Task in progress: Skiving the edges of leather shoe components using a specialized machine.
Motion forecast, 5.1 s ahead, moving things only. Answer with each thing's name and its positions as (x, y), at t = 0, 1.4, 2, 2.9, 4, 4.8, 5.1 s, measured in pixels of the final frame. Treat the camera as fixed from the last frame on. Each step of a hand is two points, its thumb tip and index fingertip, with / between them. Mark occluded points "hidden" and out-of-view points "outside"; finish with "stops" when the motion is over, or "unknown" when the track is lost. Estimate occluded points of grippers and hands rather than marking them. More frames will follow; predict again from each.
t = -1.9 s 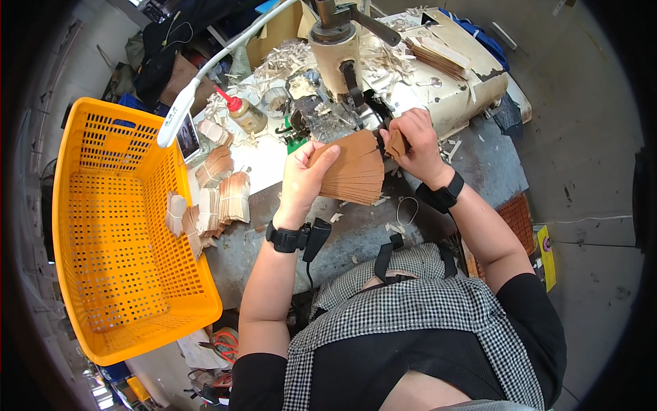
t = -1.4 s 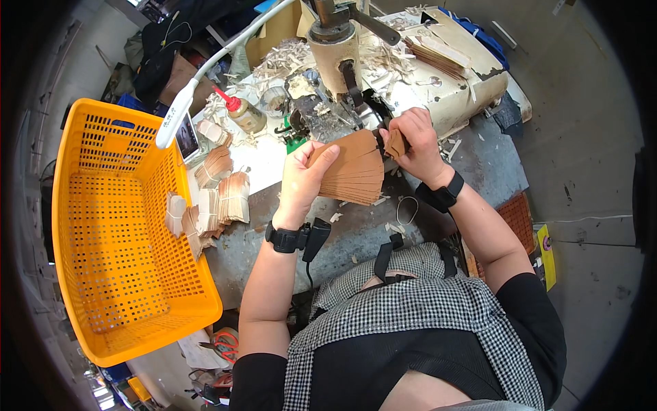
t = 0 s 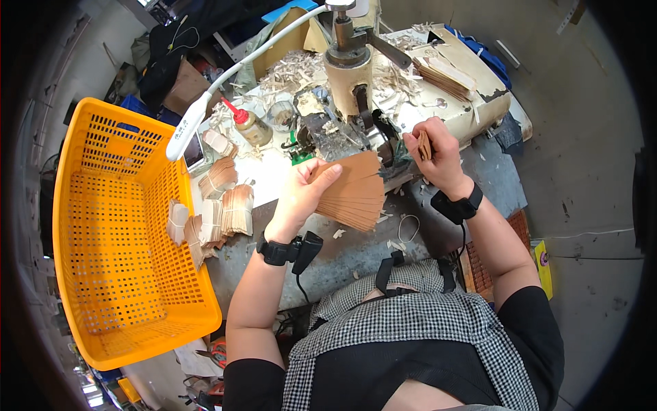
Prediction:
compact bundle of tan leather pieces: (424, 145) (409, 144) (410, 146) (412, 148) (408, 151) stops
left hand: (337, 168)/(335, 176) (338, 171)/(338, 173) (343, 174)/(339, 175) (350, 163)/(338, 174) stops
right hand: (405, 138)/(417, 136) (389, 156)/(405, 131) (389, 160)/(407, 135) (388, 163)/(408, 130) (386, 155)/(406, 136) stops

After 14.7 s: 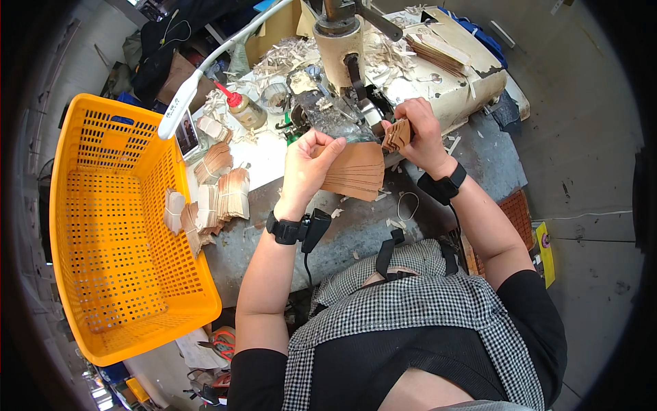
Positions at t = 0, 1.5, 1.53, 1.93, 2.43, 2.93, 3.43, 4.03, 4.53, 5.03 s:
fanned stack of tan leather pieces: hidden (354, 170) (354, 169) (340, 167) (339, 171) (345, 175) (354, 170) stops
compact bundle of tan leather pieces: (397, 135) (392, 126) (391, 127) (409, 116) (413, 118) (409, 123) stops
right hand: (387, 125)/(399, 117) (381, 117)/(394, 108) (380, 120)/(393, 111) (385, 133)/(401, 106) (387, 136)/(403, 108) (390, 137)/(403, 110) (388, 137)/(403, 117) stops

